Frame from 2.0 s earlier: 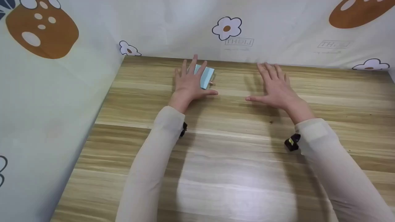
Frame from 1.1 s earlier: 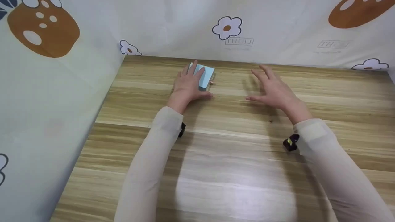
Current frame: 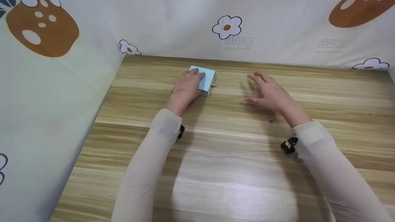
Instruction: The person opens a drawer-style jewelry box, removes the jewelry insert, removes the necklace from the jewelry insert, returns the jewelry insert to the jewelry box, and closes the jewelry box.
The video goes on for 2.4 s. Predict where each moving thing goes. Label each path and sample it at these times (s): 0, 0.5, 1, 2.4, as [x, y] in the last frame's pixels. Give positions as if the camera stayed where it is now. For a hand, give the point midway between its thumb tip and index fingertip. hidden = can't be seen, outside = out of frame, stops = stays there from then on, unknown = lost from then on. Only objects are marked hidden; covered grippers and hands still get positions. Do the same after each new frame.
light blue drawer-style jewelry box: [201, 80] [202, 82] [204, 85] [209, 92]
left hand: [199, 84] [200, 86] [201, 89] [209, 98]
right hand: [245, 89] [244, 90] [243, 90] [235, 94]

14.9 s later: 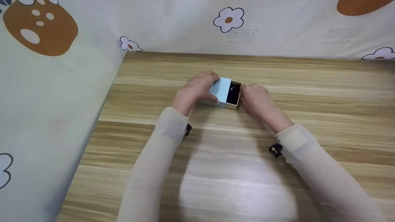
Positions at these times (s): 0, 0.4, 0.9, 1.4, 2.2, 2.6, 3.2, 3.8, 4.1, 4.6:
right hand: [242, 96] [242, 96] [243, 96] [244, 96] [246, 98] [247, 98] [250, 100] [251, 100] [251, 101] [255, 101]

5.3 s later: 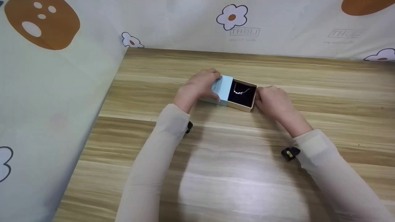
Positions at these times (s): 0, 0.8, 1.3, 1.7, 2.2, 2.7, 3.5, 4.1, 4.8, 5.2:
right hand: [259, 102] [258, 99] [258, 92] [249, 91] [243, 93] [240, 94] [237, 94] stops

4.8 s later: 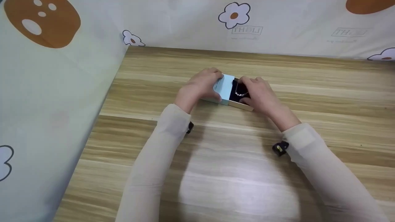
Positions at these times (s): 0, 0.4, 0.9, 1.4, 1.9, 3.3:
black jewelry insert with silver necklace: [241, 91] [243, 91] [243, 91] [246, 89] [248, 86] [247, 77]
left hand: [219, 90] [219, 90] [219, 91] [219, 90] [220, 90] [234, 76]
right hand: [237, 93] [238, 92] [241, 87] [243, 85] [247, 80] [242, 68]

